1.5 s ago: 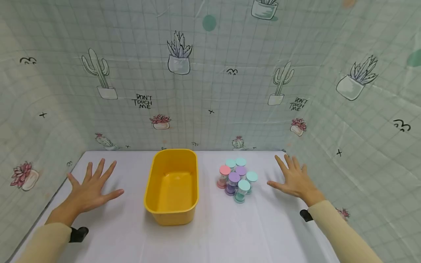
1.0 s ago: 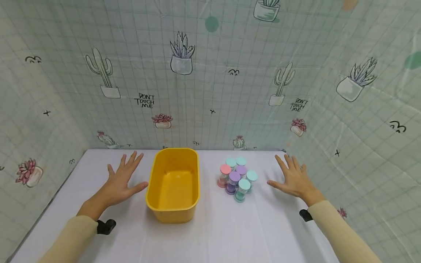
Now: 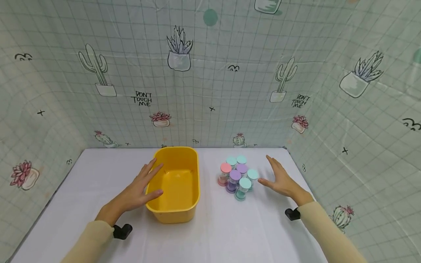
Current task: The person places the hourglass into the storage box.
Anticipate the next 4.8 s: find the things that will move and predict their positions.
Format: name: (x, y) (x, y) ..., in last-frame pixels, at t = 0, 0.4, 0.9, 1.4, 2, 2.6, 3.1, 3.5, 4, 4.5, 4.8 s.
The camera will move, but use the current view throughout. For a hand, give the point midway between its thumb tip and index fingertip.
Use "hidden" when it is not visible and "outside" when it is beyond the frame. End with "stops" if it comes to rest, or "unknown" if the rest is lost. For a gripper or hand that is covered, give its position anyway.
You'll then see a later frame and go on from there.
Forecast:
mint green hourglass: (251, 180) (251, 180) (251, 180) (252, 179) (257, 173) (256, 149) (223, 140) (192, 147) (177, 160) (174, 167) (172, 169)
right hand: (263, 166) (256, 170) (251, 172) (251, 175) (257, 168) (254, 143) (222, 132) (192, 140) (177, 154) (173, 162) (171, 163)

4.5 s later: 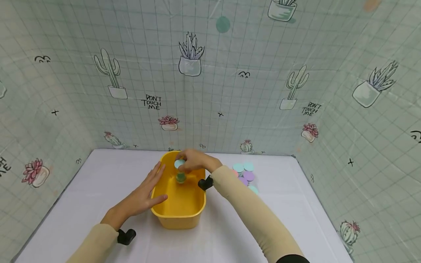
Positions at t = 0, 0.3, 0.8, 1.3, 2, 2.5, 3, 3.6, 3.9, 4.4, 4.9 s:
right hand: (179, 165) (177, 166) (176, 168) (175, 168) (179, 163) (218, 146) (251, 156) (247, 162) stops

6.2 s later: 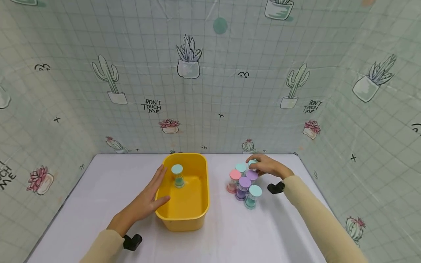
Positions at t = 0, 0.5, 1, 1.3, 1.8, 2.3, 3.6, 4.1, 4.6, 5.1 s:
mint green hourglass: (253, 167) (256, 153) (230, 150) (215, 151) (194, 159) (191, 171) (190, 177) stops
right hand: (249, 164) (251, 148) (225, 144) (210, 145) (190, 154) (189, 166) (189, 174) (191, 172) (191, 170) (196, 156)

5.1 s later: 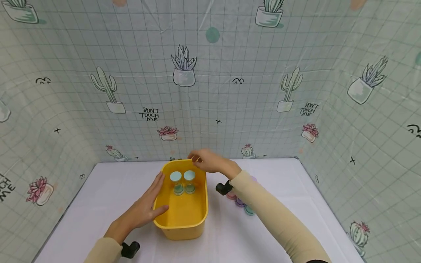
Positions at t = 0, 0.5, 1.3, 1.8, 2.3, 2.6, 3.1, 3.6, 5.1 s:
mint green hourglass: (240, 174) (240, 174) (240, 174) (239, 175) (239, 174) (240, 172) (238, 165) (232, 161) (198, 169)
right hand: (194, 162) (225, 158) (238, 172) (239, 175) (239, 174) (240, 169) (238, 160) (232, 155) (196, 164)

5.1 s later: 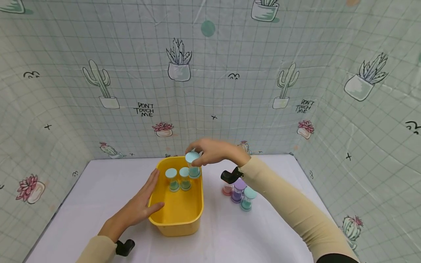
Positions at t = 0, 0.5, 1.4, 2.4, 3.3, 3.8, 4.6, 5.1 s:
mint green hourglass: (193, 165) (178, 180) (172, 191) stops
right hand: (191, 160) (176, 175) (170, 186) (170, 185) (182, 172) (225, 158) (246, 175) (245, 179)

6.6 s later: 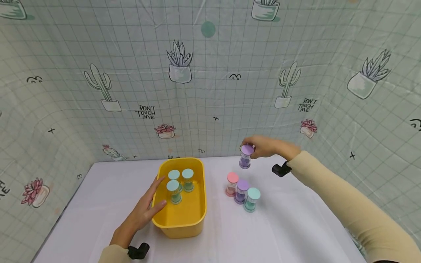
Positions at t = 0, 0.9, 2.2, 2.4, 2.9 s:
purple hourglass: (246, 157) (208, 158) (188, 190) stops
right hand: (248, 152) (211, 154) (189, 187) (188, 188) (186, 189)

